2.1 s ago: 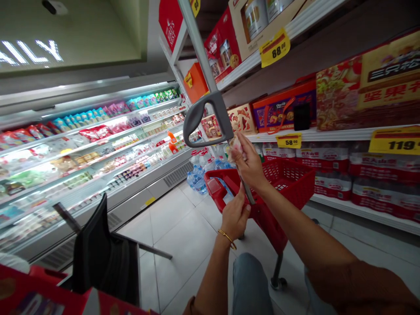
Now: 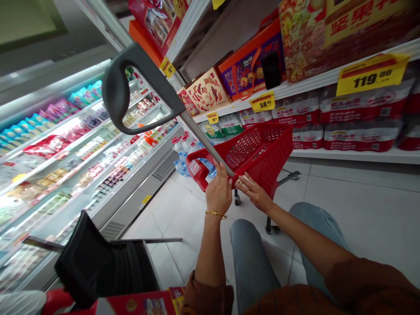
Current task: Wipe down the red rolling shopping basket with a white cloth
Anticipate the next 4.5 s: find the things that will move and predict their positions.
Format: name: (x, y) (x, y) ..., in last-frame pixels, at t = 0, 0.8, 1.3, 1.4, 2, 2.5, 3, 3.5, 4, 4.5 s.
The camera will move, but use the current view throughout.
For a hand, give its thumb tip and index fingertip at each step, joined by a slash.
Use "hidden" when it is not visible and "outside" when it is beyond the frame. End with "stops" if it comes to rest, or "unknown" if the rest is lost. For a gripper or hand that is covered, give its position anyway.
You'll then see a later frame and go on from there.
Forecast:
red rolling shopping basket: (251, 163) (250, 163) (249, 163) (249, 163) (247, 163) (246, 163) (248, 159) (253, 155) (257, 153) (259, 151)
white cloth: (238, 183) (235, 178) (231, 172) (232, 173) (235, 180) (236, 181) (246, 184) (252, 181) (254, 177) (250, 174)
left hand: (229, 180)/(221, 161) (226, 182)/(221, 164) (224, 186)/(227, 169) (226, 187)/(231, 171) (219, 190)/(226, 176) (226, 190)/(231, 177) (230, 187)/(240, 179) (242, 178)/(249, 173) (241, 175)/(246, 170) (241, 171)/(245, 168)
right hand: (248, 189)/(237, 185) (240, 183)/(232, 175) (234, 177)/(227, 172) (232, 178)/(227, 175) (234, 179)/(230, 177) (238, 187)/(232, 179) (246, 186)/(244, 177) (252, 181)/(251, 174) (253, 179)/(254, 171) (249, 176)/(250, 167)

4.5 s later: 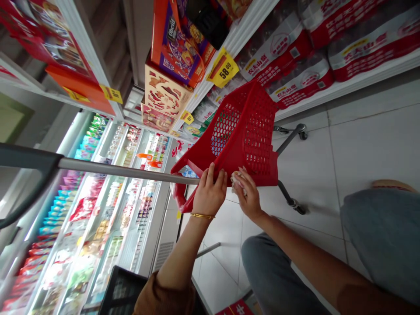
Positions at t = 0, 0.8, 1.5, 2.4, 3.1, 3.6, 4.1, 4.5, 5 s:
white cloth: (236, 182) (244, 181) (234, 180) (254, 180) (248, 172) (257, 174) (268, 176) (257, 170) (258, 170)
left hand: (224, 184)/(228, 175) (226, 185)/(232, 175) (227, 185)/(233, 175) (230, 183)/(233, 174) (244, 181)/(246, 174) (244, 182)/(248, 175) (244, 181)/(247, 174) (252, 177)/(253, 170) (251, 178)/(254, 171)
right hand: (236, 186)/(232, 174) (245, 182)/(242, 172) (231, 184)/(229, 172) (255, 181)/(252, 171) (248, 178)/(246, 168) (256, 181)/(252, 173) (268, 179)/(265, 170) (258, 178)/(255, 167) (259, 176)/(255, 167)

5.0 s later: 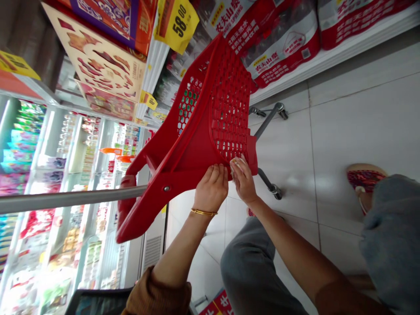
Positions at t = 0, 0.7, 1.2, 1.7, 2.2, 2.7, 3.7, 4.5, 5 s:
red rolling shopping basket: (207, 128) (208, 125) (208, 125) (209, 128) (208, 130) (209, 138) (209, 141) (205, 142) (205, 143)
white cloth: (234, 166) (251, 169) (244, 163) (234, 160) (245, 164) (219, 155) (208, 159) (206, 168) (194, 169)
left hand: (223, 179)/(228, 169) (223, 179)/(228, 170) (224, 180)/(228, 171) (224, 181)/(228, 171) (225, 185)/(229, 175) (228, 192)/(229, 183) (232, 196)/(231, 189) (189, 176)/(176, 158) (188, 181)/(177, 164)
right hand: (234, 173)/(230, 162) (252, 170)/(249, 160) (247, 166)/(243, 153) (234, 168)/(228, 157) (248, 168)/(243, 157) (218, 166)/(209, 153) (212, 171)/(200, 159) (208, 176)/(201, 156) (198, 184)/(187, 170)

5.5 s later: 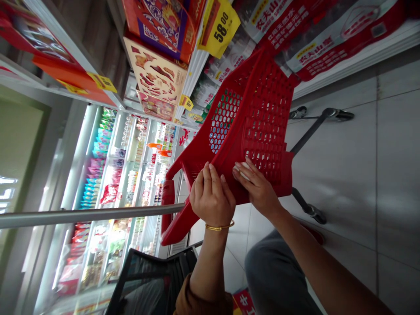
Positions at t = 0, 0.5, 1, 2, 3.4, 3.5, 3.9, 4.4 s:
white cloth: (241, 170) (226, 167) (233, 154) (226, 158) (221, 164) (221, 162) (227, 152) (231, 164)
left hand: (221, 179)/(215, 162) (223, 180)/(216, 164) (223, 182)/(218, 164) (224, 194)/(219, 174) (222, 177)/(215, 162) (222, 177)/(216, 163) (222, 181)/(216, 164) (218, 183)/(213, 165)
right hand: (246, 181)/(235, 171) (229, 184)/(223, 169) (236, 160)/(227, 144) (230, 169)/(221, 157) (224, 178)/(217, 163) (223, 175)/(217, 160) (228, 158)/(223, 144) (234, 171)/(227, 157)

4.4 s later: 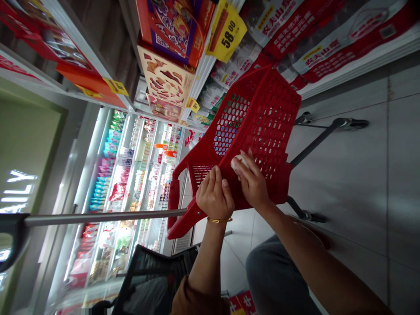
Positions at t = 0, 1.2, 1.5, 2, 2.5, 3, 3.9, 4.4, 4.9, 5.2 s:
white cloth: (237, 164) (254, 178) (246, 169) (253, 173) (264, 180) (270, 182) (256, 170) (264, 171) (258, 169) (246, 161)
left hand: (224, 181)/(220, 165) (224, 178)/(219, 164) (224, 178)/(220, 163) (224, 179)/(220, 164) (223, 180)/(219, 165) (222, 180)/(218, 165) (223, 181)/(219, 166) (227, 180)/(220, 164) (236, 164)/(230, 148) (234, 166)/(233, 152)
right hand: (240, 171)/(233, 157) (257, 188)/(248, 178) (233, 178)/(238, 166) (254, 181)/(245, 172) (265, 188)/(258, 178) (270, 190)/(265, 180) (255, 180)/(251, 171) (263, 179)/(260, 169) (256, 178)/(254, 165) (244, 170)/(240, 157)

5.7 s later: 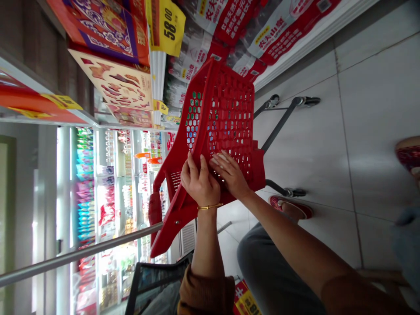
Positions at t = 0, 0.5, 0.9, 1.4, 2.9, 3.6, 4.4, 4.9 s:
red rolling shopping basket: (208, 147) (207, 147) (206, 148) (207, 150) (210, 150) (209, 150) (215, 146) (215, 141)
white cloth: (217, 162) (233, 163) (241, 165) (215, 160) (214, 169) (204, 159) (208, 162) (209, 155)
left hand: (204, 170)/(203, 155) (204, 172)/(204, 157) (203, 172)/(199, 156) (202, 174)/(194, 157) (198, 177)/(194, 161) (197, 184)/(190, 165) (203, 184)/(196, 168) (205, 174)/(200, 154)
right hand: (219, 172)/(211, 162) (234, 173)/(225, 165) (244, 172)/(235, 165) (220, 168)/(213, 155) (218, 179)/(210, 171) (210, 165)/(199, 155) (214, 168)/(201, 159) (211, 163)/(200, 153)

